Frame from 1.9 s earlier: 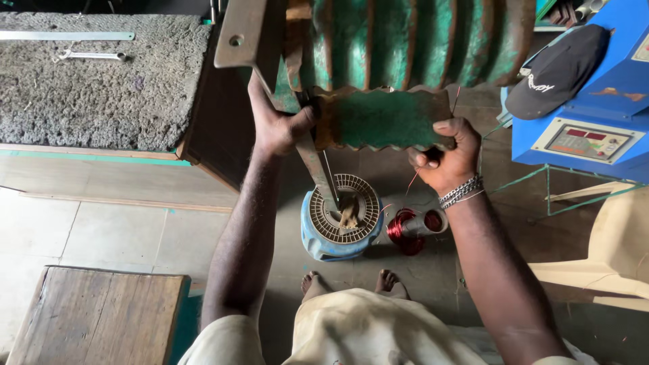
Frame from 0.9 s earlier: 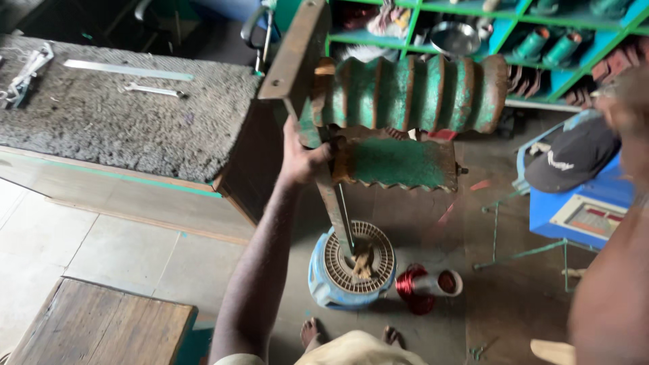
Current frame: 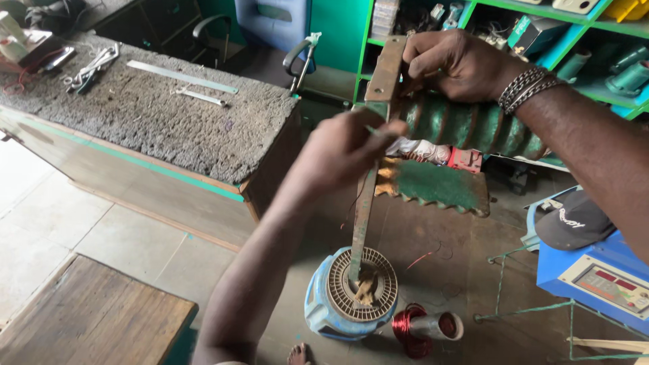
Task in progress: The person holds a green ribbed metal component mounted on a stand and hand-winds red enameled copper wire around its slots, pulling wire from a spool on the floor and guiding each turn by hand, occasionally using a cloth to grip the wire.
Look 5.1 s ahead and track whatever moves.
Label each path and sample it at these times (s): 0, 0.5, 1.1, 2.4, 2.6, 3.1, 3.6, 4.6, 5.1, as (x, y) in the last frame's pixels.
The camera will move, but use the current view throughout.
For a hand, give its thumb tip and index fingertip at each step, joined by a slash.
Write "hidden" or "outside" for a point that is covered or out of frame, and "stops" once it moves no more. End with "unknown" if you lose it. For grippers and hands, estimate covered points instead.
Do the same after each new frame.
green ribbed coil former on metal frame: (431, 142) (440, 150) (445, 148) (466, 167) (470, 171) (469, 180) (464, 174) (468, 191) (489, 193)
red enameled copper wire: (363, 188) (402, 162) (399, 168) (443, 141) (445, 149) (445, 164) (453, 156) (435, 164) (462, 170)
small tan cloth: (366, 289) (366, 289) (366, 289) (366, 289) (366, 289) (366, 289) (366, 289) (399, 314) (486, 312)
left hand: (385, 130)/(378, 126) (385, 220)/(385, 216) (360, 233)/(364, 231) (421, 161)/(399, 152) (426, 171)/(409, 169) (431, 183)/(421, 107) (424, 180)/(420, 132) (404, 183)/(392, 130) (437, 190)/(442, 143)
right hand: (428, 78)/(423, 86) (429, 92)/(412, 97) (425, 101)/(425, 94) (446, 109)/(443, 88) (452, 115)/(451, 97) (450, 127)/(449, 105) (409, 292)/(413, 294) (417, 328)/(408, 310) (520, 325)/(506, 316)

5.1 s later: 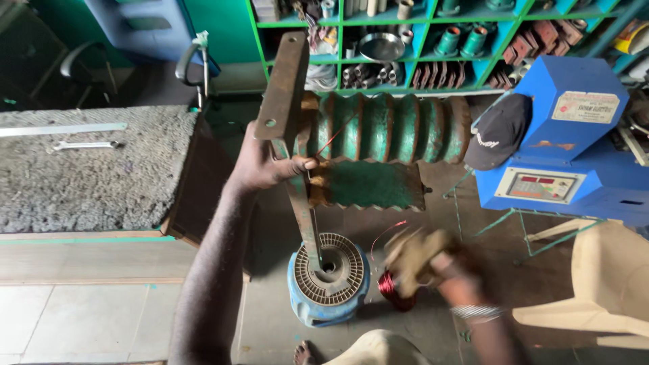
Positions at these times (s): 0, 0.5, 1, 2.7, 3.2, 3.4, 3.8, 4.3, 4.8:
green ribbed coil former on metal frame: (365, 152) (366, 153) (361, 159) (379, 152) (349, 113) (343, 88) (380, 135) (376, 123) (381, 170)
red enameled copper wire: (333, 138) (321, 144) (320, 148) outside (302, 121) (312, 186) (343, 104) (335, 111) (350, 163)
small tan cloth: (414, 259) (372, 87) (393, 95) hidden (322, 222) (322, 181) outside outside (354, 27)
left hand: (314, 167)/(308, 117) (309, 171)/(296, 99) (306, 177)/(285, 103) (329, 158)/(322, 98) (300, 124)/(292, 78) (302, 102)/(285, 53) (318, 154)/(313, 91) (323, 144)/(315, 85) (319, 166)/(320, 121)
right hand: (443, 259)/(433, 255) (384, 88)/(376, 72) (399, 96)/(391, 92) unknown

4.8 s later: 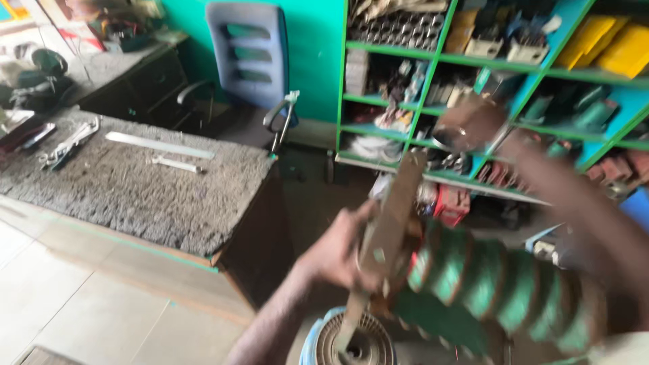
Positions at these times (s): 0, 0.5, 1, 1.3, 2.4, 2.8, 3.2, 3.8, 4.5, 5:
green ribbed coil former on metal frame: (456, 284) (444, 187) (448, 250) (457, 280) (462, 269) (460, 253) (473, 297) (453, 196) (457, 246) (447, 251)
red enameled copper wire: (416, 259) (417, 173) (400, 219) (404, 246) (424, 236) (417, 228) (430, 267) (425, 177) (411, 220) (407, 227)
small tan cloth: (446, 132) (452, 118) (457, 104) (461, 94) hidden hidden hidden hidden hidden hidden
left hand: (393, 261)/(400, 214) (407, 196)/(401, 149) (389, 257)/(395, 195) (395, 268)/(405, 212) (397, 254)/(407, 210) (399, 254)/(401, 192) (400, 297)/(409, 220) (411, 202)/(407, 152) (402, 248)/(401, 189) (405, 207)/(422, 118)
right hand: (442, 127)/(433, 126) outside (414, 179)/(411, 177) (478, 102)/(477, 106) (433, 151)/(423, 150) (519, 75)/(503, 66) (499, 78)/(493, 72) outside/(489, 360) (437, 221)/(436, 212) (437, 232)/(433, 222)

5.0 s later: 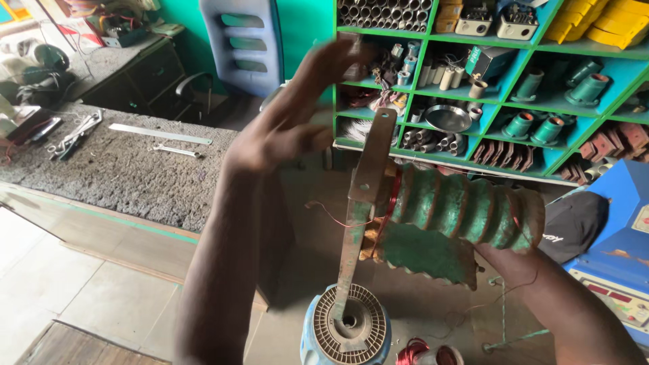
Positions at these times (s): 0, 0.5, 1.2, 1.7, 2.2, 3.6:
green ribbed coil former on metal frame: (431, 218) (441, 227) (415, 194) (439, 180) (421, 200) (416, 189)
red enameled copper wire: (393, 198) (367, 227) (364, 204) (391, 155) (378, 206) (375, 179)
left hand: (364, 152)/(378, 75) (395, 224)/(387, 186) (374, 174)/(391, 144) (419, 102)/(416, 84) (413, 153)/(394, 146) (400, 127)/(385, 126)
right hand: (421, 201)/(418, 192) (451, 191)/(440, 178) (368, 223)/(369, 222) (495, 162)/(507, 149) (413, 146)/(411, 140) (354, 307)/(347, 301)

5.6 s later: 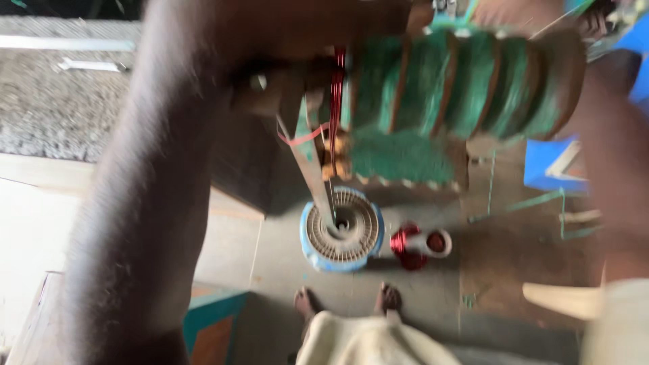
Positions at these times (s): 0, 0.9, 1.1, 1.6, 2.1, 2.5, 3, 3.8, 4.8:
green ribbed coil former on metal frame: hidden (424, 125) (407, 144) (417, 145) (414, 143) (409, 130) (419, 66) (398, 84) (408, 106)
red enameled copper wire: hidden (389, 103) (375, 131) (373, 117) (371, 112) (346, 107) (355, 49) (346, 75) (355, 91)
small tan cloth: hidden hidden hidden (630, 33) hidden hidden hidden (339, 220) outside

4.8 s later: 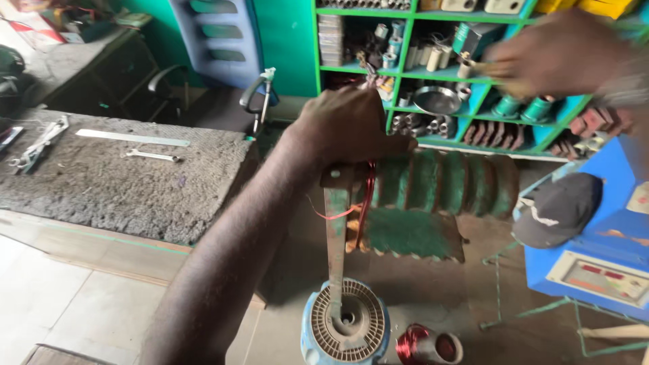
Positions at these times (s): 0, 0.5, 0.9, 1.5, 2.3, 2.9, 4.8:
green ribbed coil former on metal frame: (414, 201) (413, 202) (419, 171) (426, 214) (428, 215) (412, 207) hidden
red enameled copper wire: (369, 188) (368, 189) (380, 162) (383, 203) (393, 202) (367, 187) hidden
small tan cloth: (499, 71) hidden hidden hidden hidden (518, 150) hidden
left hand: (411, 147)/(378, 124) (403, 142)/(366, 139) (401, 94)/(388, 90) (407, 145)/(388, 131) (412, 148)/(395, 134) (394, 146)/(366, 136) unknown
right hand: (499, 89)/(484, 75) (383, 201)/(381, 195) (430, 361)/(432, 350) (366, 203)/(357, 190) (409, 128)/(400, 113) (504, 143)/(506, 140) unknown

